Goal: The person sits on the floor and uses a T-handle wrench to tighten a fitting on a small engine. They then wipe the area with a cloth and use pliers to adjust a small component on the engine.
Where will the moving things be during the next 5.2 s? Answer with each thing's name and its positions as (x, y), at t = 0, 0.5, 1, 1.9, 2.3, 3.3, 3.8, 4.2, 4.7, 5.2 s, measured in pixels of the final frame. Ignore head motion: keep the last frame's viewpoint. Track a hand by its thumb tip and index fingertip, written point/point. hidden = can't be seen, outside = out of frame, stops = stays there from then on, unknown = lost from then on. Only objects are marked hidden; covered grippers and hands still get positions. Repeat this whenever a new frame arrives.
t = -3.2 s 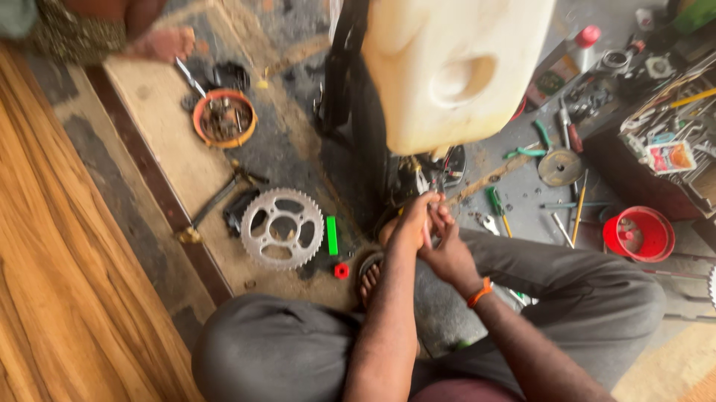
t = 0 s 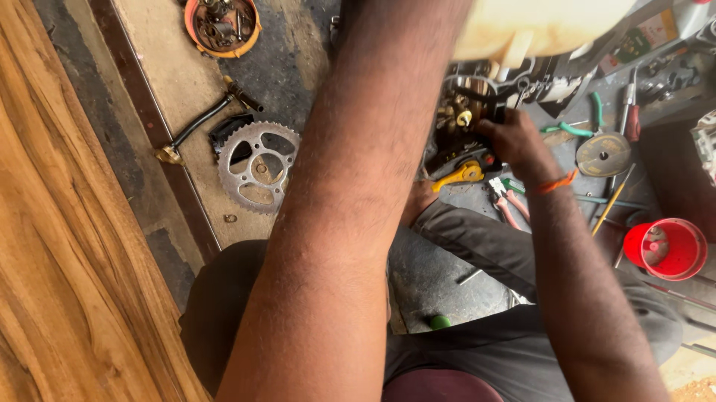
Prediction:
engine sprayer with white plastic tank: (520, 45) (541, 52) (553, 51) (537, 50) stops
right hand: (476, 125)/(474, 128) (472, 153)/(469, 140) (459, 148)/(471, 137) (485, 165)/(481, 147) (497, 154)/(479, 149) (492, 159)/(478, 150) (484, 160)/(471, 149) (486, 156)/(471, 144) (479, 159)/(467, 146) (463, 159)/(468, 146)

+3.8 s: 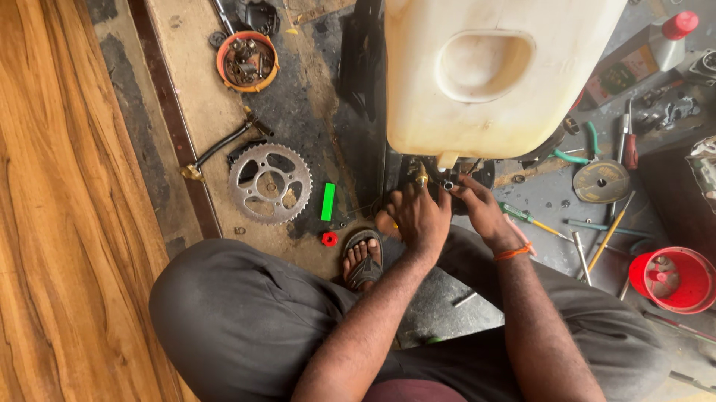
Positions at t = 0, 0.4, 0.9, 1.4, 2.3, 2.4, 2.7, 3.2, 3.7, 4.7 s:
red plastic cap: (329, 238) (329, 238) (329, 238) (329, 238) (329, 238) (329, 238) (329, 238) (329, 238) (335, 244) (399, 226)
left hand: (445, 190)/(422, 184) (449, 193)/(429, 188) (451, 201)/(433, 184) (449, 204)/(427, 186) (446, 216)/(421, 182) (448, 216)/(421, 184) (439, 220)/(420, 188) (431, 230)/(408, 203) (325, 236)/(316, 240) (398, 215)/(400, 214)
right hand: (457, 189)/(448, 179) (459, 185)/(450, 174) (452, 188)/(445, 175) (439, 187)/(446, 176) (435, 180)/(452, 173) (437, 173)/(454, 162) (441, 170)/(461, 152) (440, 182)/(459, 166) (484, 232)/(500, 204) (431, 221)/(440, 198)

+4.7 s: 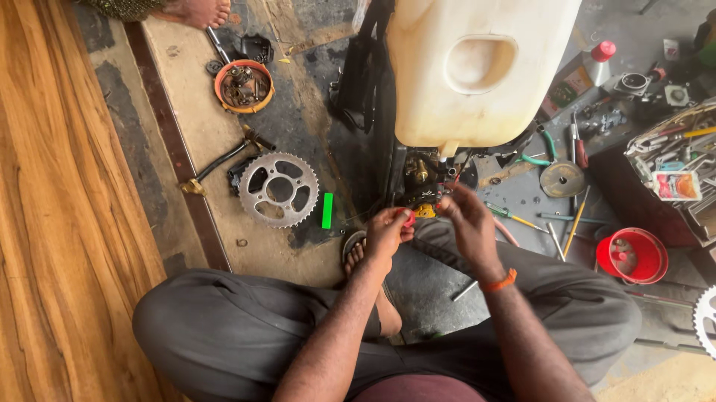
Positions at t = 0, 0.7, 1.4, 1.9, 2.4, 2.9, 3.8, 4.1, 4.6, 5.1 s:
red plastic cap: (406, 218) hidden hidden hidden (318, 259) stops
small metal fitting: hidden hidden hidden hidden hidden (407, 215) (439, 181) (443, 177) (444, 187) (434, 178)
left hand: (404, 208)/(405, 208) (329, 238)/(324, 246) (319, 241)/(296, 245) (311, 227)/(290, 234) (258, 236)/(250, 244) (398, 221)/(402, 215) (433, 186)/(431, 176) (439, 184)/(440, 171) (452, 196)/(446, 180) (429, 177)/(429, 173)
right hand: (442, 200)/(447, 182) (443, 176)/(440, 177) (441, 168)/(437, 167) (439, 167)/(443, 165) (476, 195)/(474, 191) (442, 195)/(446, 186) stops

